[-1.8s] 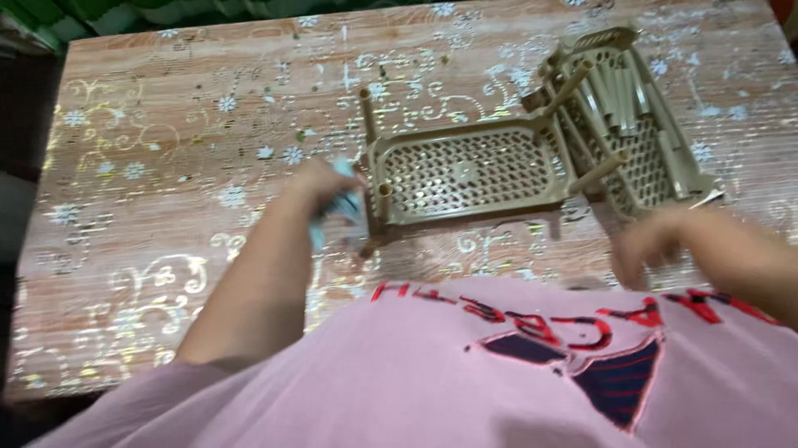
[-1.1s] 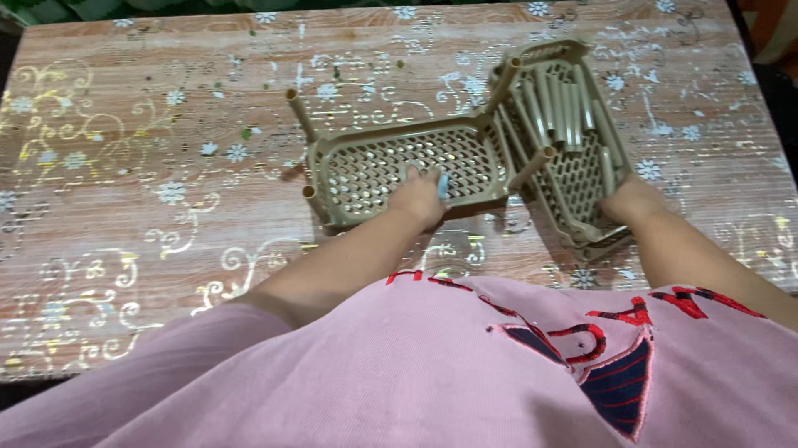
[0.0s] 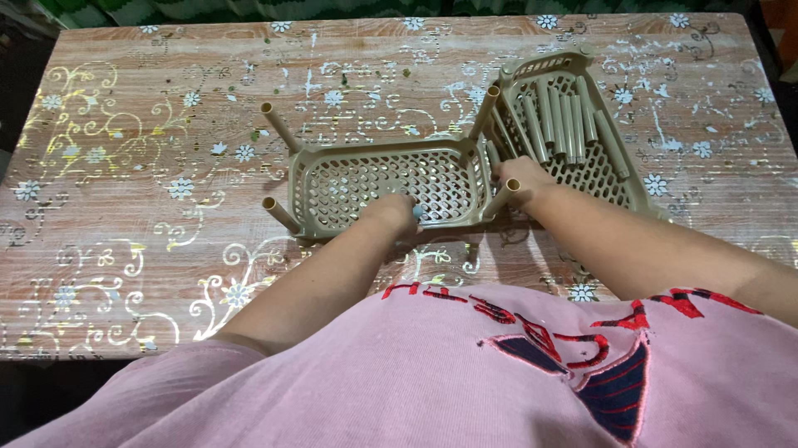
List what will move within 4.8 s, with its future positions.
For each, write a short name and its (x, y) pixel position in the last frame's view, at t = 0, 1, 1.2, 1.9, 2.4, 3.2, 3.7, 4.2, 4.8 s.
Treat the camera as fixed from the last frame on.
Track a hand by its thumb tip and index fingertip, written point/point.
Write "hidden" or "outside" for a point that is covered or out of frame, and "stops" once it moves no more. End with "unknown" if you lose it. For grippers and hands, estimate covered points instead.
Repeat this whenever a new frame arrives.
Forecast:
light blue cloth: (418, 212) (363, 65) (340, 63) (428, 150) (426, 169) (419, 189) (374, 189) (355, 188) (296, 199)
beige perforated tray with four legs: (387, 188) (384, 188) (384, 188) (384, 188) (384, 188) (379, 184) (336, 186) (316, 183) (255, 191)
beige perforated tray: (574, 143) (574, 143) (574, 143) (574, 143) (574, 143) (573, 147) (577, 136) (539, 127) (422, 154)
bunch of beige plastic tubes: (561, 122) (561, 122) (561, 122) (561, 122) (561, 122) (560, 118) (574, 97) (538, 85) (428, 118)
single beige plastic tube: (611, 144) (611, 144) (611, 144) (611, 144) (608, 144) (605, 145) (620, 132) (590, 117) (477, 141)
left hand: (414, 236)/(411, 212) (488, 181)/(520, 212) (508, 160)/(564, 203) (422, 105)/(436, 109) (434, 149)/(432, 139) (422, 209)/(419, 167) (381, 210)/(380, 167) (355, 208)/(355, 173) (288, 212)/(295, 190)
right hand: (499, 194)/(495, 176) (378, 16)/(382, 8) outside (444, 108)/(439, 96) (587, 137)/(597, 125) (621, 177)/(629, 174) (632, 168)/(640, 174) (605, 157)/(611, 160) (499, 178)/(505, 174)

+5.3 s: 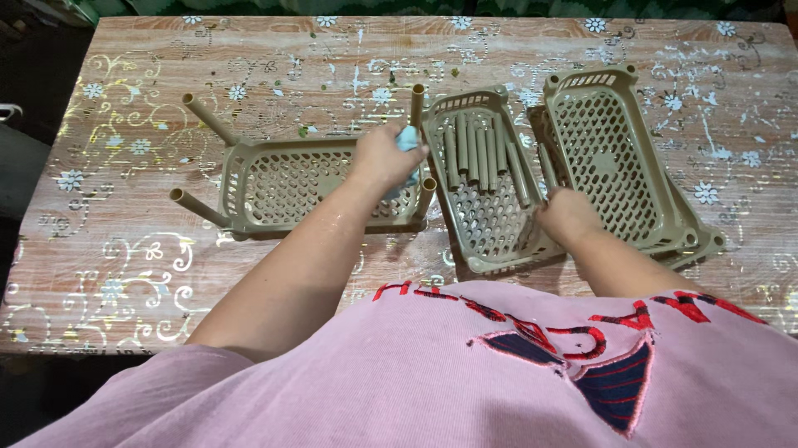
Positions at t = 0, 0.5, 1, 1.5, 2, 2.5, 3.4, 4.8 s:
light blue cloth: (407, 149) (417, 145) (414, 142) (425, 144) (422, 143) (449, 122) (481, 151) (474, 147)
beige perforated tray: (486, 183) (485, 161) stops
bunch of beige plastic tubes: (478, 152) (470, 137) (458, 129) (460, 121) (459, 132) (486, 134) (615, 134) (623, 134)
single beige plastic tube: (546, 167) (546, 167) (546, 167) (546, 167) (546, 167) (546, 167) (546, 167) (521, 170)
single beige plastic tube: (517, 174) hidden hidden hidden hidden hidden (499, 147) (483, 142)
left hand: (426, 151)/(411, 148) (439, 146)/(426, 141) (433, 148)/(423, 143) (443, 149)/(430, 144) (443, 147)/(430, 143) (471, 128)/(459, 120) (500, 155)/(476, 146) (487, 169)/(455, 137)
right hand: (539, 207)/(548, 200) (469, 153)/(517, 137) (444, 157)/(494, 118) (431, 160)/(481, 113) (441, 163)/(486, 116) (473, 155)/(510, 126) (582, 148)/(622, 115) (530, 161)/(532, 145)

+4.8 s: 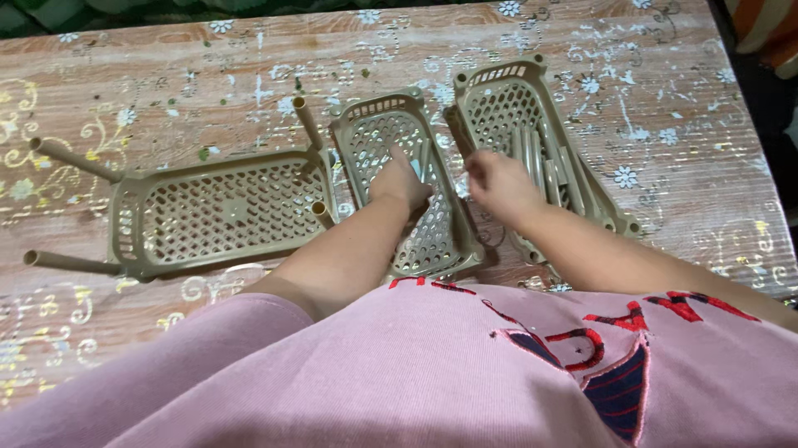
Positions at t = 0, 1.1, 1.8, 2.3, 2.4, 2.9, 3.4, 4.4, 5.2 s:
light blue cloth: (415, 168) (432, 195) (480, 189) (471, 168) (460, 139) (438, 70) (417, 126) (427, 246) (518, 97)
beige perforated tray: (405, 187) (405, 187) (429, 187) (433, 184) (437, 182) (457, 184) (448, 179) (448, 156) (460, 162)
single beige plastic tube: (475, 178) (512, 139) hidden hidden hidden hidden hidden hidden hidden
left hand: (431, 190)/(396, 158) (428, 162)/(424, 170) (418, 186)/(369, 168) (418, 177)/(396, 167) (417, 168)/(397, 154) (426, 176)/(410, 125) (410, 156)/(402, 132) (394, 129)/(392, 108) (415, 124)/(399, 96)
right hand: (472, 180)/(473, 163) (507, 157)/(521, 114) (494, 166)/(487, 178) (493, 142)/(483, 152) (482, 118)/(473, 128) (446, 81)/(445, 56) (434, 155)/(412, 131) (454, 267)/(426, 260) (522, 125)/(519, 99)

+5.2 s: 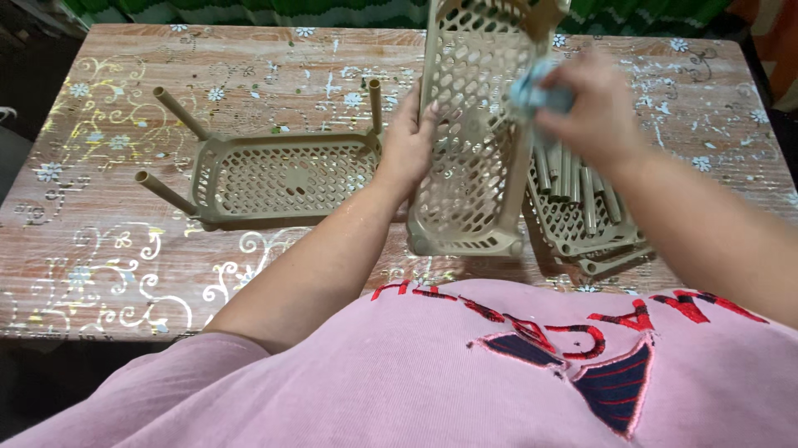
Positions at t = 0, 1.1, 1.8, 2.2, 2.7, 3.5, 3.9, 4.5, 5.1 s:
light blue cloth: (536, 91) (523, 187) (525, 156) (465, 98) (447, 151) (503, 58) (490, 50) (518, 50) (494, 48)
beige perforated tray: (475, 127) (484, 149) (479, 123) (484, 130) (482, 137) (497, 151) (505, 146) stops
left hand: (437, 105)/(425, 80) (449, 139)/(447, 112) (436, 118)/(424, 81) (435, 110)/(433, 99) (426, 116)/(425, 101) (456, 121)/(456, 99) (457, 120)/(454, 99) (467, 122)/(464, 100) (462, 117)/(459, 94)
right hand: (537, 118)/(537, 93) (526, 219)/(513, 190) (541, 141)/(521, 136) (476, 103)/(488, 52) (468, 179)/(433, 149) (491, 89)/(495, 46) (514, 75)/(491, 43) (531, 71)/(518, 47) (514, 65)/(496, 45)

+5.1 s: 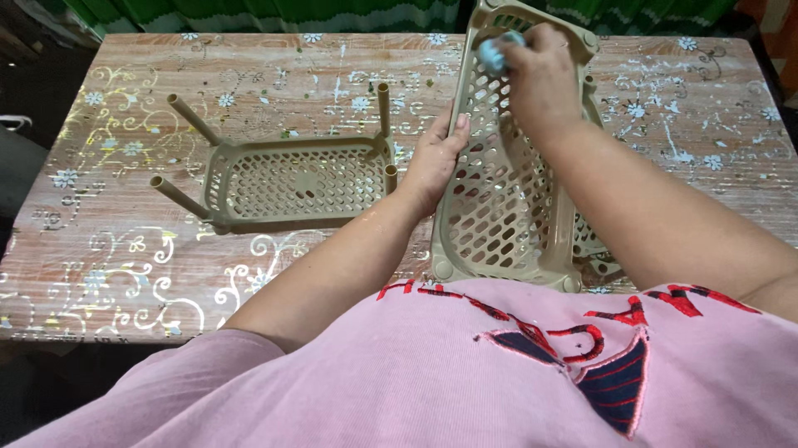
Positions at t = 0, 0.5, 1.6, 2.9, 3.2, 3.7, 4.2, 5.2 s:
light blue cloth: (497, 51) (518, 121) (469, 119) (453, 68) (440, 147) (449, 213) (485, 172) (493, 181)
beige perforated tray: (509, 152) (492, 149) (494, 130) (506, 134) (484, 114) (471, 103) (462, 60) (425, 39)
left hand: (466, 120)/(463, 98) (450, 124)/(458, 109) (441, 100)/(450, 83) (437, 99)/(449, 90) (419, 89)/(436, 87) (415, 74)/(415, 58) (400, 44)/(396, 21) (360, 36)/(355, 22)
right hand: (518, 67)/(499, 49) (531, 139)/(523, 121) (491, 152)/(470, 126) (470, 93)/(455, 60) (455, 174)/(436, 149) (474, 226)/(447, 213) (511, 184)/(484, 175) (504, 194)/(483, 177)

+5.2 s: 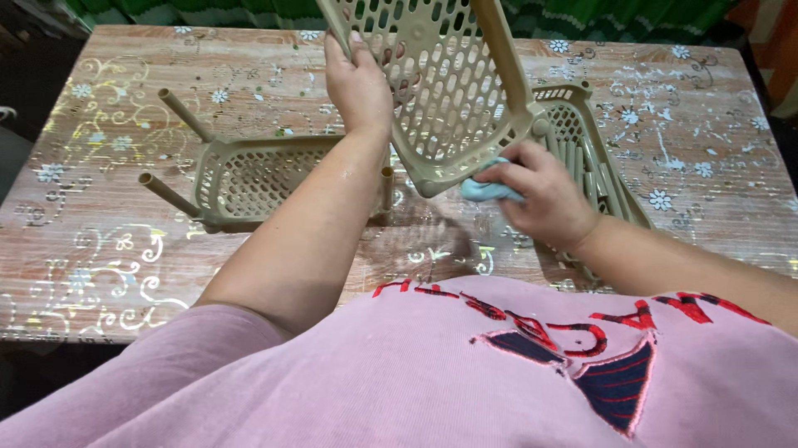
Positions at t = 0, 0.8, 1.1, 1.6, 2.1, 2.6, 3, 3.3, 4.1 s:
light blue cloth: (487, 183) (550, 81) (542, 79) (495, 212) (485, 68) (453, 140) (467, 104) (448, 185) (463, 115)
beige perforated tray: (421, 37) (461, 109) (484, 134) (464, 129) (509, 159) (493, 156) (507, 163) (490, 151) (491, 144)
left hand: (356, 33)/(350, 18) (410, 92)/(403, 62) (443, 106)/(441, 79) (424, 110)/(417, 85) (460, 112)/(463, 109) (433, 117)/(445, 124) (444, 117)/(452, 121) (429, 110)/(439, 123) (434, 106)/(440, 111)
right hand: (498, 196)/(478, 179) (567, 104)/(551, 80) (542, 104)/(535, 78) (512, 224)/(493, 210) (487, 92)/(485, 53) (471, 159)/(449, 135) (479, 133)/(459, 100) (466, 213)/(442, 190) (483, 153)/(459, 116)

